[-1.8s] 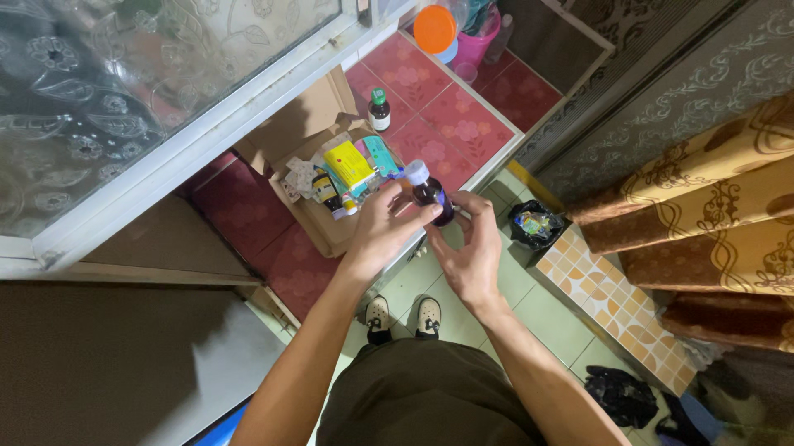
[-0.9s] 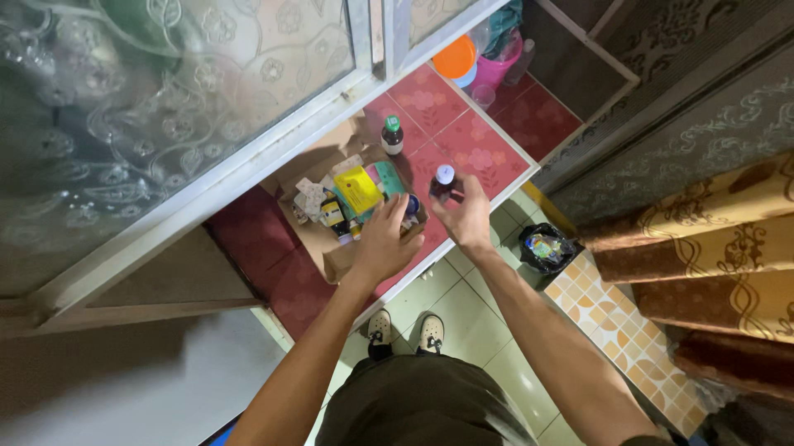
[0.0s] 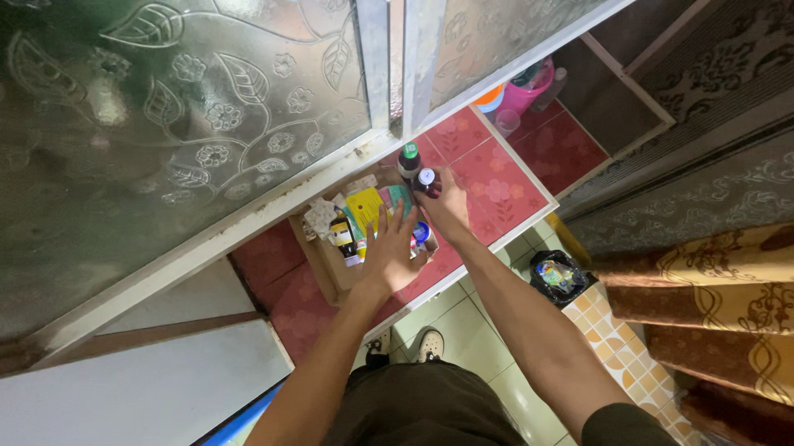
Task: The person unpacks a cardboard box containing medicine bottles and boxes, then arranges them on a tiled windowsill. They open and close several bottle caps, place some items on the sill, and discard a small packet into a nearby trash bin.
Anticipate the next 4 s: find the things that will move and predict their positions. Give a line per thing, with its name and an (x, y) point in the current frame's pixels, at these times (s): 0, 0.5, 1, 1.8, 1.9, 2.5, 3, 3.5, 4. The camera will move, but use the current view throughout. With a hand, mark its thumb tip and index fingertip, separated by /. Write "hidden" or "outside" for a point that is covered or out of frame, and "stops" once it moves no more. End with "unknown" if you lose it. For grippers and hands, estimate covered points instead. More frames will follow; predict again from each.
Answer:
yellow and blue medicine box: (365, 208) (365, 208) (365, 208) (365, 208) (365, 208) (369, 202) (378, 233) (426, 264) (452, 264)
left hand: (426, 255)/(412, 207) (424, 257)/(411, 211) (423, 260)/(402, 221) (391, 273)/(385, 248) (391, 272)/(382, 245) (360, 287)/(350, 263) (345, 267)/(328, 242) (399, 269)/(389, 243) (412, 254)/(415, 240)
right hand: (416, 192)/(428, 169) (413, 190)/(425, 168) (421, 194)/(432, 168) (399, 235)/(406, 217) (391, 238)/(400, 214) (362, 228)/(395, 197) (381, 259)/(404, 221) (445, 295)/(475, 257) (469, 304)/(486, 275)

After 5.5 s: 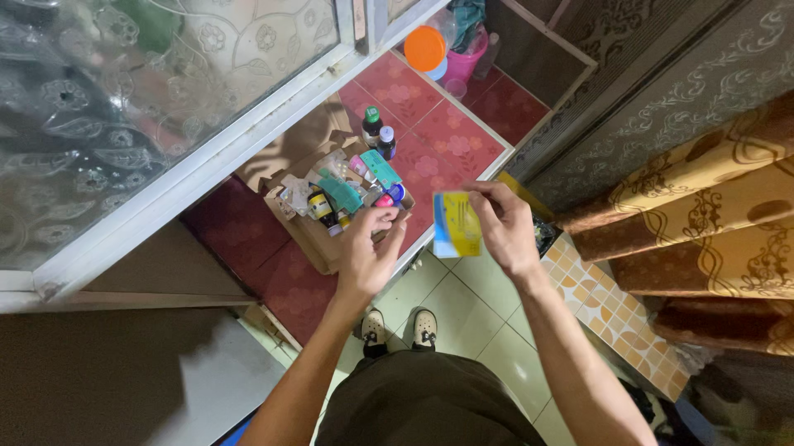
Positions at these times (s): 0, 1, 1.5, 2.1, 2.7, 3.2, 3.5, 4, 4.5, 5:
yellow and blue medicine box: (458, 224) (436, 210) (425, 209) (424, 194) (424, 167) (417, 139) (412, 108) (382, 101) (379, 105) (392, 106)
left hand: (402, 222)/(394, 209) (410, 214)/(400, 200) (401, 218)/(390, 199) (400, 209)/(390, 193) (398, 188)/(385, 172) (396, 165)/(385, 153) (392, 174)/(379, 146) (384, 187)/(366, 149) stops
right hand: (475, 197)/(468, 188) (430, 245)/(441, 181) (435, 216)/(445, 179) (431, 207)/(445, 174) (409, 186)/(444, 156) (397, 156)/(432, 126) (391, 123)/(425, 96) (367, 116)/(387, 81) (367, 126)/(383, 81) (381, 132)/(389, 84)

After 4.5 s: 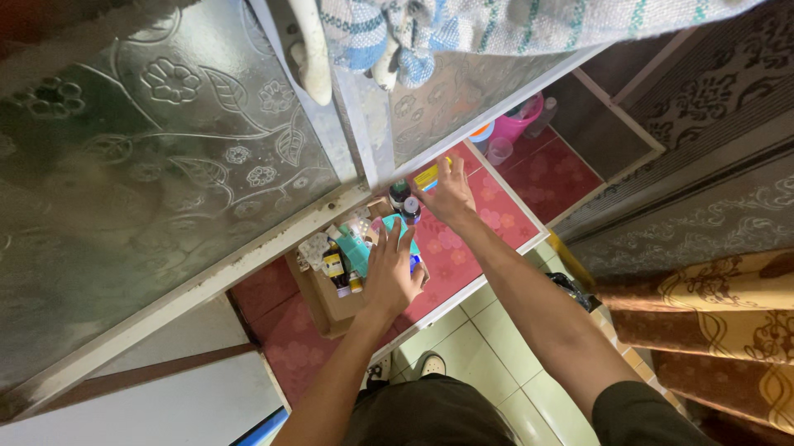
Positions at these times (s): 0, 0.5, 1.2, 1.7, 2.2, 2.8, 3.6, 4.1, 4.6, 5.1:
teal medicine packet: (396, 227) (396, 227) (396, 227) (396, 227) (412, 236) (424, 291) (434, 338) (437, 351) (450, 344) (432, 333)
left hand: (420, 267)/(409, 226) (421, 270)/(411, 228) (407, 294)/(398, 259) (400, 323)/(390, 290) (377, 343)/(365, 310) (392, 336)/(381, 298) (425, 358)/(424, 337) (432, 384)/(437, 339) (444, 371)/(455, 332) (432, 363)/(439, 324)
right hand: (412, 193)/(438, 154) (425, 202)/(442, 158) (455, 239)/(471, 210) (407, 260)/(430, 236) (412, 258)/(429, 235) (445, 308)/(440, 306) (475, 356)/(472, 345) (466, 365)/(462, 362) (487, 355)/(478, 355) (508, 349)/(501, 346)

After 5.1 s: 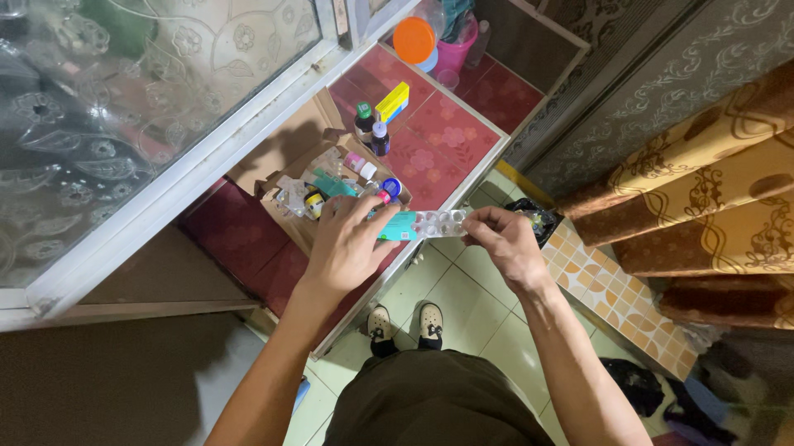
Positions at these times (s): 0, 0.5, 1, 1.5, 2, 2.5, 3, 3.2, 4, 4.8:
teal medicine packet: (397, 225) (377, 220) (384, 222) (407, 226) (413, 224) (411, 233) (407, 239) (403, 243) (468, 260) (611, 217)
left hand: (397, 244)/(395, 205) (384, 239)/(382, 197) (391, 244)/(387, 202) (410, 245)/(409, 205) (412, 244)/(414, 201) (409, 230)/(404, 215) (412, 234)/(410, 228) (410, 237)/(404, 231) (451, 262)/(451, 254) (506, 270)/(522, 227)
right hand: (468, 222)/(463, 225) (483, 213)/(479, 217) (474, 219)/(471, 220) (445, 225)/(442, 225) (442, 224)/(438, 222) (443, 220)/(444, 208) (437, 227)/(439, 221) (434, 234)/(439, 227) (468, 297)/(459, 274) (555, 260)/(567, 248)

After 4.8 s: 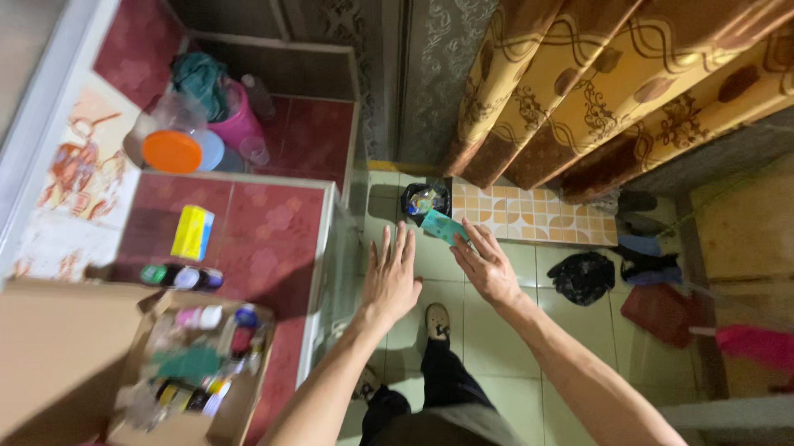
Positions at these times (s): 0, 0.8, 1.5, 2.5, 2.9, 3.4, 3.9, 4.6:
teal medicine packet: (444, 228) (450, 173) (441, 171) (434, 158) stops
small trash bin with black liner: (424, 203) (424, 203) (424, 203) (420, 204) (417, 208) (416, 209) (375, 258) (375, 258)
left hand: (418, 282)/(407, 231) (429, 250)/(421, 214) (427, 248)/(420, 212) (421, 252)/(415, 216) (417, 252)/(412, 218) (414, 250)/(406, 216) (409, 249)/(402, 214) (385, 321)/(360, 285)
right hand: (454, 253)/(457, 235) (449, 224)/(449, 211) (437, 220)/(436, 208) (450, 206)/(454, 207) (446, 216)/(448, 220) (425, 227)/(424, 234) (420, 235)/(442, 220) (398, 326)/(405, 278)

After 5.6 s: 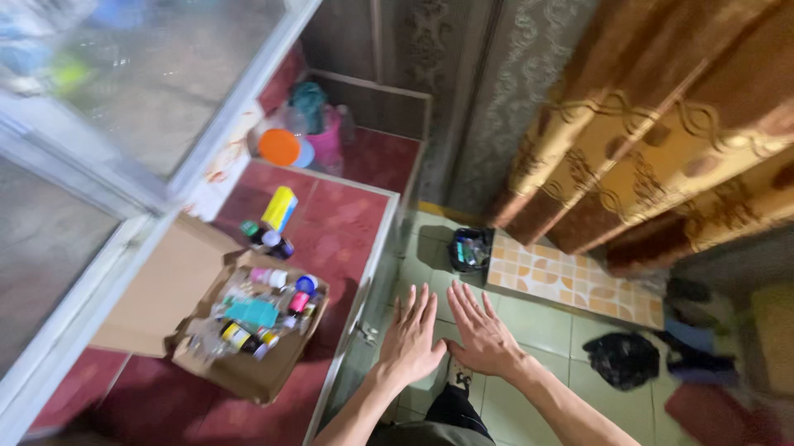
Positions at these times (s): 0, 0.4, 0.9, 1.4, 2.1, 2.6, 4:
dark bottle with yellow label: (242, 338) (242, 338) (242, 338) (242, 338) (231, 250) (177, 281) (260, 337)
left hand: (442, 341)/(429, 292) (387, 333)/(368, 286) (347, 310)/(325, 279) (339, 297)/(318, 266) (338, 278)/(314, 251) (345, 266)/(323, 239) (436, 267)/(414, 250)
right hand: (449, 346)/(452, 289) (401, 336)/(407, 283) (365, 302)/(365, 271) (337, 267)/(341, 249) (343, 248)/(348, 230) (346, 245)/(356, 226) (424, 267)/(419, 227)

